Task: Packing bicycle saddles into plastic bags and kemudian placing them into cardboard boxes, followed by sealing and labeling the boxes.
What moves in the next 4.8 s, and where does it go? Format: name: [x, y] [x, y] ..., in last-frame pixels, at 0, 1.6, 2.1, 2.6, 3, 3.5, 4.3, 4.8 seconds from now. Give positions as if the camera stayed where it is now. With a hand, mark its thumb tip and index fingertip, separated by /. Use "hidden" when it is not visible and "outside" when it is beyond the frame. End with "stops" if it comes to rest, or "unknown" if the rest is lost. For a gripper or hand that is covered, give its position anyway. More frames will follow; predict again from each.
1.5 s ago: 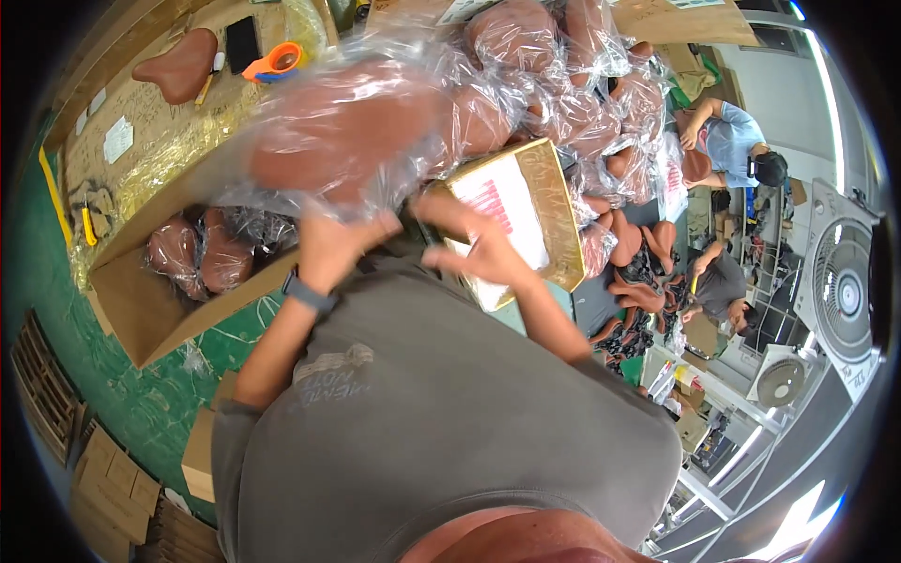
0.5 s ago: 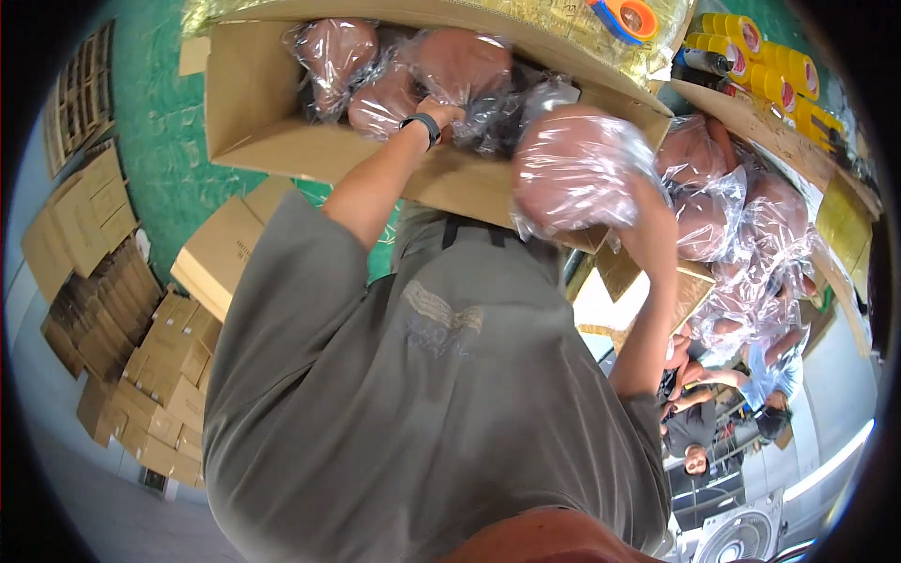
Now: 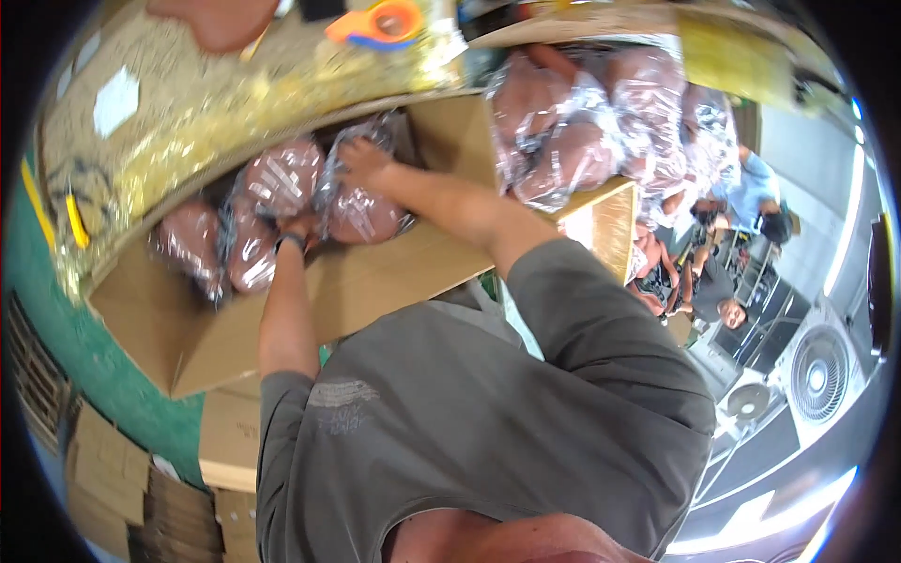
bagged brown saddle: [286, 176] [291, 217] hidden hidden hidden hidden hidden hidden
bagged brown saddle: [365, 197] [335, 214] hidden hidden hidden hidden hidden hidden
bagged brown saddle: hidden hidden hidden hidden hidden hidden [516, 144] [318, 308]
bagged brown saddle: hidden hidden hidden hidden hidden hidden [699, 99] [673, 83]
white foam sheet: hidden hidden [468, 514] [468, 491] [482, 500] [320, 274] [359, 209] [359, 209]
left hand: [325, 213]/[316, 210] [280, 345]/[271, 316] [402, 402]/[422, 396] [381, 415]/[395, 407] [421, 442]/[437, 415] [175, 268]/[172, 248] [529, 217]/[502, 181] [448, 340]/[431, 302]
right hand: [360, 174]/[347, 168] [348, 189]/[354, 171] [451, 434]/[462, 429] [428, 463]/[430, 462] [448, 452]/[453, 452] [366, 311]/[374, 274] [571, 224]/[557, 201] [682, 104]/[685, 86]

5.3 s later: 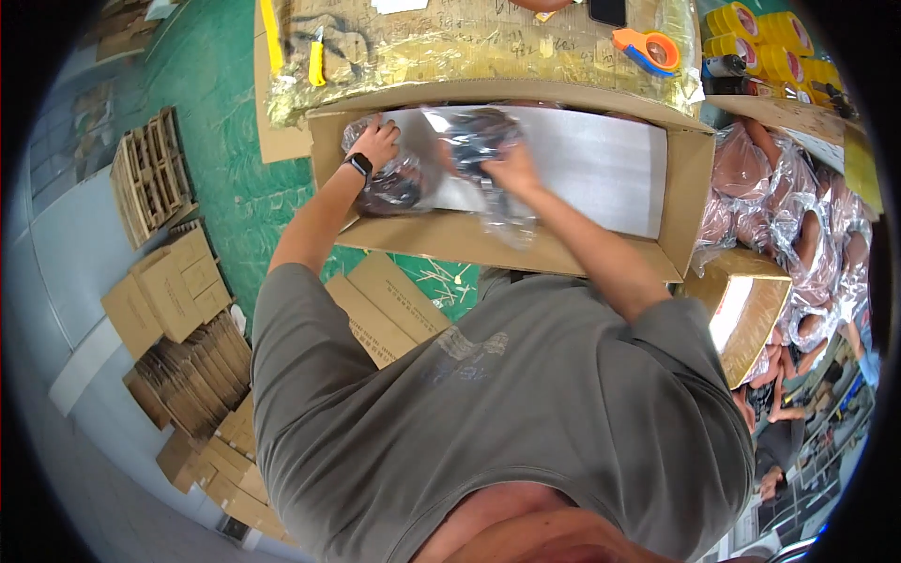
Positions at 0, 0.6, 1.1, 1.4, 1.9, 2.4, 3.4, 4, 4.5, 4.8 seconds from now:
bagged brown saddle: [479, 148] [439, 146] stops
bagged brown saddle: hidden [826, 225] [830, 236] [742, 230] [508, 174] [503, 191] [498, 181] stops
bagged brown saddle: hidden hidden hidden [855, 242] [739, 232] [558, 151] stops
bagged brown saddle: hidden hidden hidden hidden hidden hidden [743, 249] [612, 188] stops
long cardboard box: [507, 183] [507, 183] [507, 183] [507, 183] [507, 183] [507, 183] [507, 183] [507, 183] [509, 172] [509, 161]
left hand: [384, 152]/[389, 148] [528, 178]/[512, 136] [797, 254]/[797, 247] [703, 266]/[703, 253] [481, 146]/[499, 127] [466, 165]/[483, 147] [646, 209]/[644, 184] [435, 189]/[404, 169] [416, 158]/[374, 144] [416, 229]/[396, 169]
right hand: [484, 165]/[500, 146] [812, 214]/[831, 207] [805, 295]/[830, 277] [833, 252]/[848, 267] [727, 300]/[729, 274] [619, 197]/[619, 184] [785, 288]/[795, 241] [651, 139]/[671, 130] [598, 155]/[646, 143] [600, 248]/[623, 195]

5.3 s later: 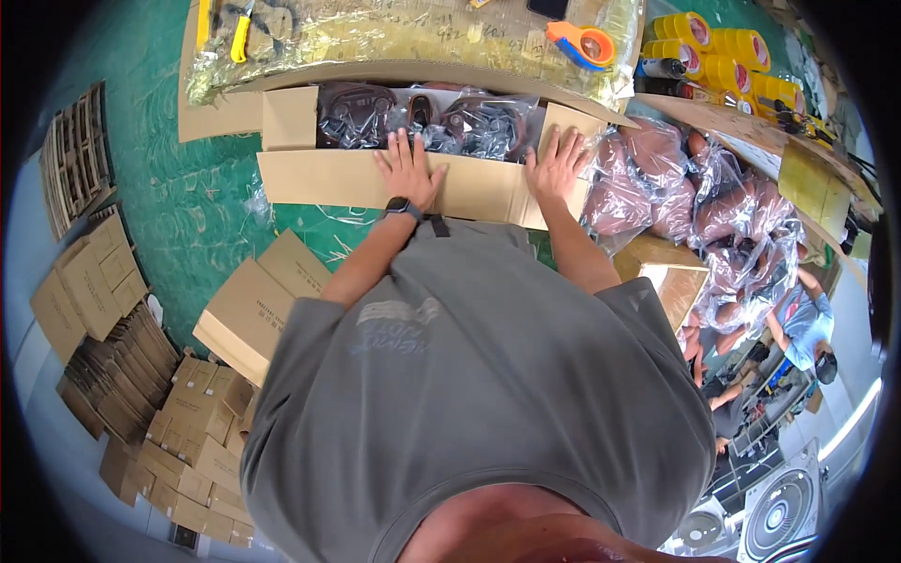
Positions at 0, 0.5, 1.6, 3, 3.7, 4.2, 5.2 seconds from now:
bagged brown saddle: [617, 197] [617, 197] [617, 197] [617, 197] [624, 201] [709, 227] hidden
long cardboard box: [429, 158] [418, 152] [426, 177] [421, 152] stops
orange and blue tape dispenser: [581, 45] [581, 45] [583, 50] [403, 250] [430, 157] [414, 158] [337, 198]
left hand: [441, 169]/[414, 136] [416, 144]/[397, 119] [397, 197]/[418, 138] [388, 154]/[390, 120] [431, 145]/[422, 136] [414, 163]/[398, 149] [313, 210]/[327, 194]
right hand: [530, 150]/[559, 127] [455, 135]/[462, 91] [585, 76]/[584, 67] [395, 241]/[413, 232] [600, 169]/[625, 155] [698, 177]/[723, 162] [333, 219]/[351, 176]

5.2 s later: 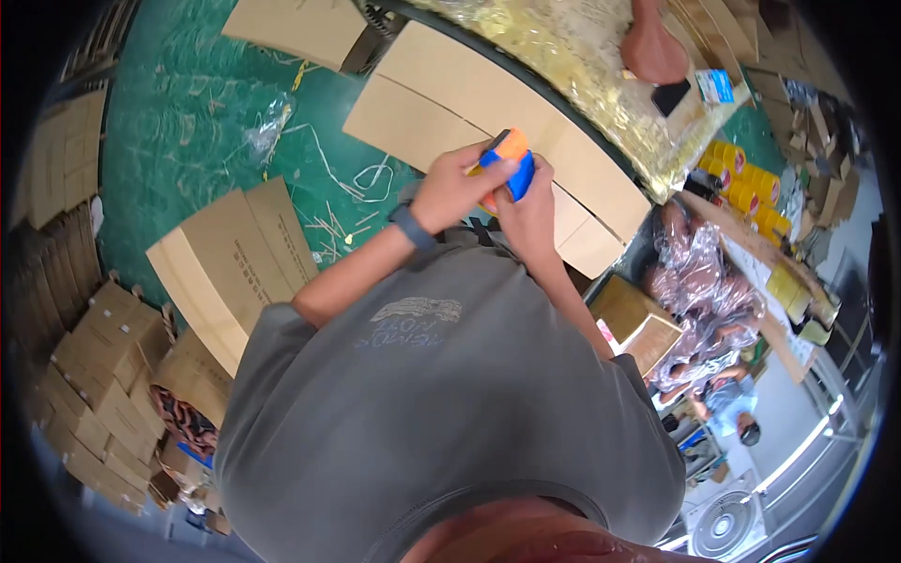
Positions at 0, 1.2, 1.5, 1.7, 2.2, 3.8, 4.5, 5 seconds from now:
long cardboard box: [493, 148] [471, 151] [457, 155] [455, 157] [475, 157] [459, 158] [478, 149] [478, 149]
orange and blue tape dispenser: [507, 166] [415, 98] [585, 264] [581, 262] [586, 266] [596, 46] stops
white label sticker: hidden hidden hidden hidden hidden outside [505, 99] [601, 269]
left hand: [502, 165]/[506, 158] [365, 48]/[335, 53] [564, 162]/[570, 140] [591, 207]/[589, 188] [587, 219]/[595, 187] [365, 42]/[343, 37] [515, 106]/[520, 108] [606, 274]/[600, 276]
right hand: [497, 183]/[530, 155] [422, 124]/[420, 100] [587, 282]/[587, 261] [584, 283]/[585, 267] [585, 284]/[588, 272] [563, 5]/outside [529, 136]/[535, 116] [609, 295]/[606, 286]

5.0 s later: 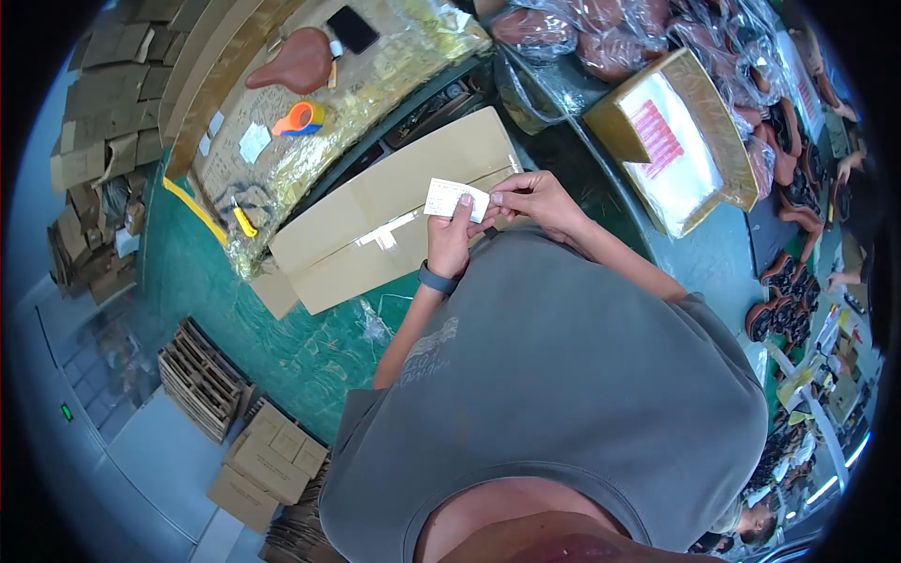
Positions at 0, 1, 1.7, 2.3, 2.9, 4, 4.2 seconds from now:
long cardboard box: [394, 214] [394, 214] [394, 214] [394, 214] [403, 218] [442, 253] [451, 282]
white label sticker: [456, 201] [507, 172] [446, 250] [519, 169] hidden hidden hidden
left hand: [466, 195]/[481, 194] [511, 198]/[514, 193] [446, 263]/[446, 263] [486, 173]/[492, 162] [465, 236]/[450, 214] [372, 377]/[393, 373] [442, 421]/[460, 413]
right hand: [497, 197]/[489, 195] [517, 211]/[530, 209] [526, 102]/[528, 85] [512, 156]/[508, 163] [504, 120]/[516, 119] [461, 151]/[497, 139] [376, 219]/[403, 176]

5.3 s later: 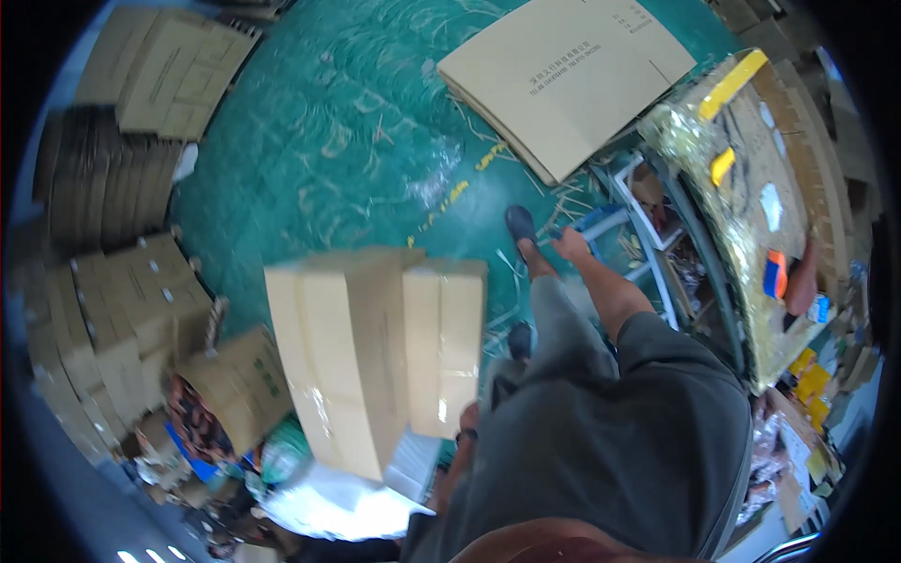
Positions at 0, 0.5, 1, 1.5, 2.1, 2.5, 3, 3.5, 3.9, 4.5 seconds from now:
long printed cardboard box: [566, 77] [548, 78] [486, 11] [724, 506] outside [691, 481] [721, 483] [750, 415] [781, 439] [775, 405]
left hand: [471, 395]/[474, 388] [481, 391]/[481, 391] [462, 287]/[475, 288] [494, 391]/[515, 352] [608, 471]/[622, 432] [588, 385]/[547, 342] [552, 340]/[545, 302] [632, 279]/[656, 231] [641, 436]/[650, 396] [702, 362]/[726, 329]
right hand: [551, 242]/[564, 229] [543, 143]/[545, 122] [459, 116]/[447, 96] [747, 483]/[787, 437] outside [683, 495]/[699, 466] [726, 473]/[728, 466] [744, 400]/[760, 402] [719, 421]/[726, 405] [776, 338]/[785, 335]

